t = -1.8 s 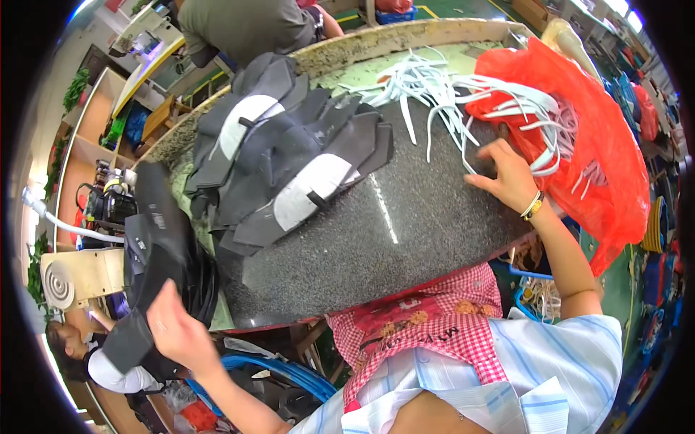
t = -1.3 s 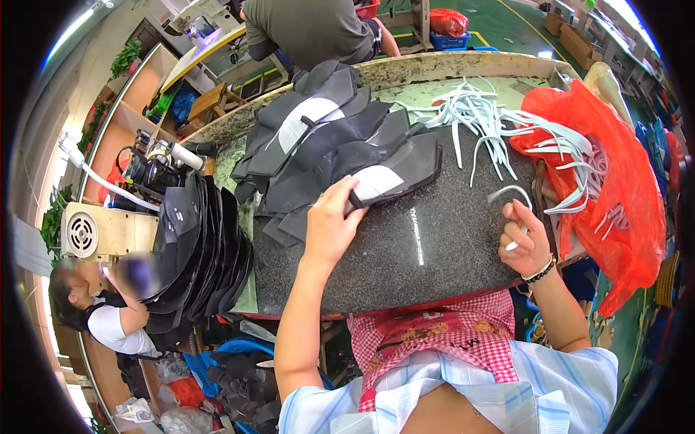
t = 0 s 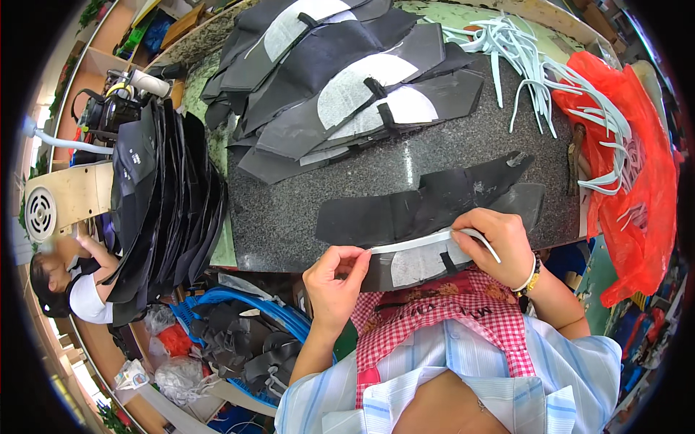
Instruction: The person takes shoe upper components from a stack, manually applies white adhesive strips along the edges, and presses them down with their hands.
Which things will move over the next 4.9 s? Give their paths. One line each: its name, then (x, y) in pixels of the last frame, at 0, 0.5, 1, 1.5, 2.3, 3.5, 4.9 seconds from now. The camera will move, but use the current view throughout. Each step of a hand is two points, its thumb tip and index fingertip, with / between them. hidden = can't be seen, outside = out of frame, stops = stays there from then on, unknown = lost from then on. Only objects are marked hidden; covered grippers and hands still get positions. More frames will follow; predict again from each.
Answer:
black shoe upper piece with white patch: (426, 228) (421, 226) (432, 220) (456, 215) (438, 240) (432, 239) (428, 240)
white adhesive strip: (432, 238) (425, 234) (435, 231) (466, 220) (381, 241) (371, 225) (393, 228)
left hand: (366, 253)/(361, 254) (444, 269)/(435, 247) (441, 266)/(450, 225) (462, 214)/(458, 175) (462, 248)/(471, 222) (391, 269)/(402, 243) (374, 253)/(369, 223)
right hand: (459, 234)/(460, 228) (451, 231)/(456, 222) (491, 213)/(494, 198) (506, 221)/(503, 190) (514, 216)/(502, 183) (421, 249)/(412, 227) (424, 233)/(409, 218)

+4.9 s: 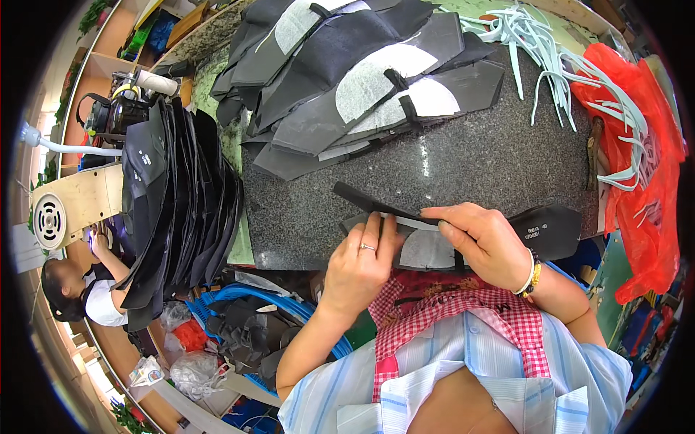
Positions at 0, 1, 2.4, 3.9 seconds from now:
black shoe upper piece with white patch: (451, 235) (456, 246) (453, 236) (134, 197)
left hand: (394, 249)/(390, 218) (390, 238)/(378, 229) (415, 247)/(430, 233) (179, 181)/(161, 172)
right hand: (446, 229)/(431, 214) (431, 267)/(410, 237) (454, 255)/(450, 239) (533, 208)/(530, 185)

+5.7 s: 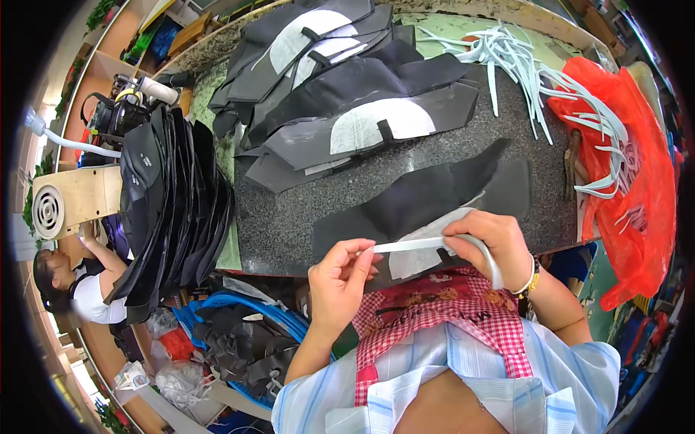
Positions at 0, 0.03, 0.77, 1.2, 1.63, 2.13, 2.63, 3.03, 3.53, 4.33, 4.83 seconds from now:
black shoe upper piece with white patch: (421, 217) (421, 217) (416, 218) (415, 217) (411, 217) (415, 233) (421, 227) (421, 235) stops
white adhesive strip: (440, 242) (438, 240) (420, 228) (417, 231) (417, 229) (373, 234) (370, 228) (369, 234) (370, 242) (352, 227) (356, 222)
left hand: (373, 248)/(371, 243) (368, 251)/(366, 246) (444, 269)/(439, 242) (435, 264)/(438, 223) (455, 237)/(445, 194) (456, 228)/(462, 206) (455, 221)/(457, 202) (455, 231)/(459, 214) (462, 232)/(467, 211) (386, 268)/(393, 239) (380, 268)/(361, 228)
right hand: (454, 238)/(450, 231) (451, 238)/(449, 230) (446, 224)/(449, 210) (478, 198)/(482, 182) (491, 202)/(488, 179) (505, 224)/(487, 197) (505, 230)/(487, 199) (498, 230)/(487, 195) (508, 206)/(478, 197) (453, 253)/(426, 225) (399, 238)/(383, 222)

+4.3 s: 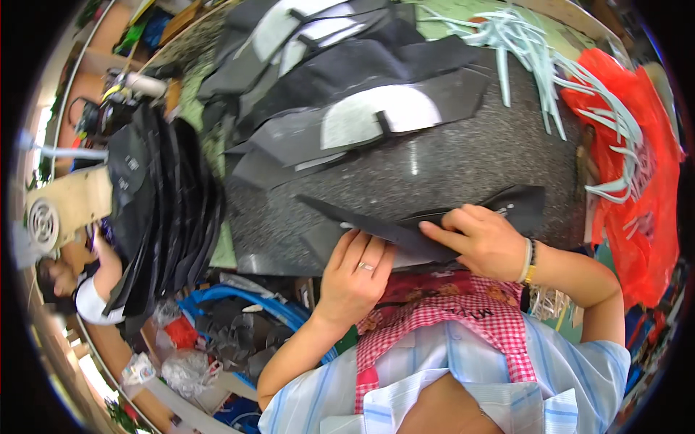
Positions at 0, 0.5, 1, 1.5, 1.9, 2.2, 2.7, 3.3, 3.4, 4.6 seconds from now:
black shoe upper piece with white patch: (421, 233) (417, 237) (425, 243) (420, 241) (424, 240) (420, 242) (409, 249) stops
left hand: (383, 268)/(391, 239) (378, 266)/(357, 227) (335, 214)/(319, 226) (325, 219)/(314, 218) (379, 270)/(376, 239) (415, 272)/(425, 249) (475, 271)/(466, 238) (470, 203)/(458, 207) (473, 214)/(466, 206) (442, 265)/(450, 243)
right hand: (455, 254)/(427, 224) (397, 241)/(380, 222) (398, 271)/(379, 243) (388, 291)/(360, 243) (440, 276)/(414, 245) (466, 273)/(444, 250) (509, 248)/(499, 232) (490, 250)/(482, 221) (487, 250)/(479, 219) (512, 239)/(499, 209)

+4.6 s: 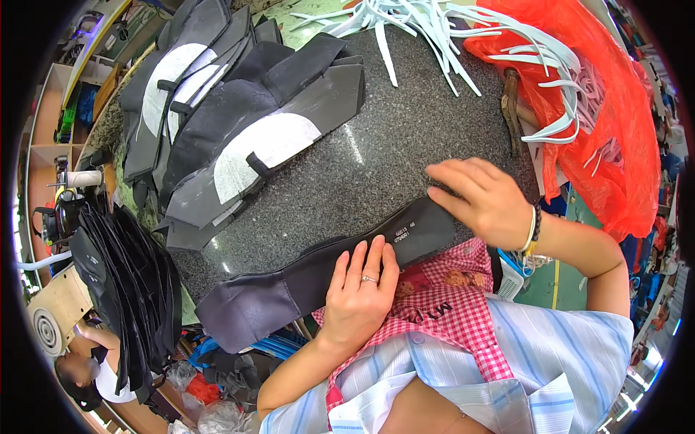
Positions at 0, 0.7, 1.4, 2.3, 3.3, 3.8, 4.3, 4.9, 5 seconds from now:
black shoe upper piece with white patch: (331, 271) (338, 258) (323, 267) (95, 298) stops
black shoe upper piece with white patch: (252, 143) (252, 143) (252, 143) (224, 73) (350, 215) (341, 233) (341, 233) (344, 227) (344, 225)
white adhesive strip: hidden hidden hidden hidden (455, 77) (369, 247) (352, 239) stops
left hand: (385, 269)/(385, 246) (312, 291)/(314, 273) (324, 280)/(322, 262) (197, 131)/(189, 102) (368, 271)/(368, 249) (293, 272)/(291, 266) (294, 263)/(291, 265) (359, 271)/(356, 244) (360, 268)/(357, 236)
right hand: (452, 225)/(424, 199) (377, 279)/(343, 258) (377, 266)/(331, 253) (305, 170)/(280, 138) (468, 45)/(451, 51) (375, 244)/(368, 236) (359, 236)/(368, 226) (419, 206)/(418, 194) (417, 203)/(417, 189)

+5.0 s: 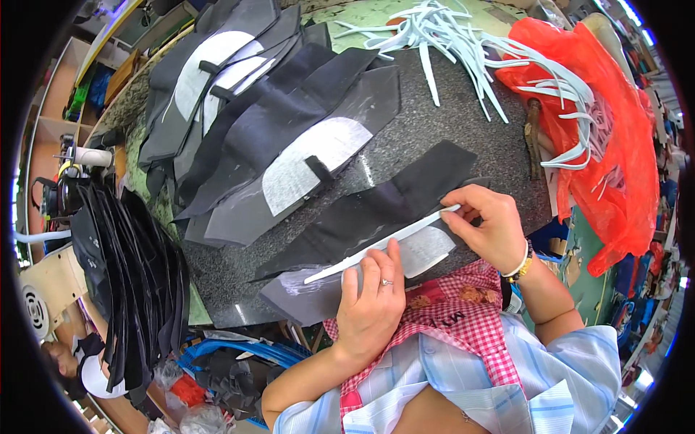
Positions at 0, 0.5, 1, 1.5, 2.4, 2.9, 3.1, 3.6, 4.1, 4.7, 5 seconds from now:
black shoe upper piece with white patch: (375, 233) (372, 231) (381, 245) (380, 253) (372, 262) (372, 250) (369, 251) (368, 250) (370, 255) (383, 263) (383, 260)
white adhesive strip: (382, 243) (378, 243) (322, 261) (331, 266) (326, 276) (341, 257) (338, 257) (331, 254) (329, 255) hidden hidden
left hand: (387, 277)/(387, 245) (391, 278)/(392, 242) (411, 237)/(410, 202) (418, 249)/(426, 222) (412, 273)/(413, 253) (318, 286)/(316, 264) (310, 286)/(309, 262) (307, 278)/(305, 253) (326, 271)/(312, 252) (290, 256)/(275, 268) (288, 259)/(278, 270)
right hand: (447, 215)/(447, 202) (445, 198)/(458, 170) (463, 233)/(451, 210) (461, 240)/(453, 219) (442, 268)/(412, 234) (385, 256)/(366, 233) (377, 255)/(359, 235) (372, 253)/(356, 234) (362, 260)/(340, 240) (367, 298)/(345, 272) (372, 312)/(342, 276)

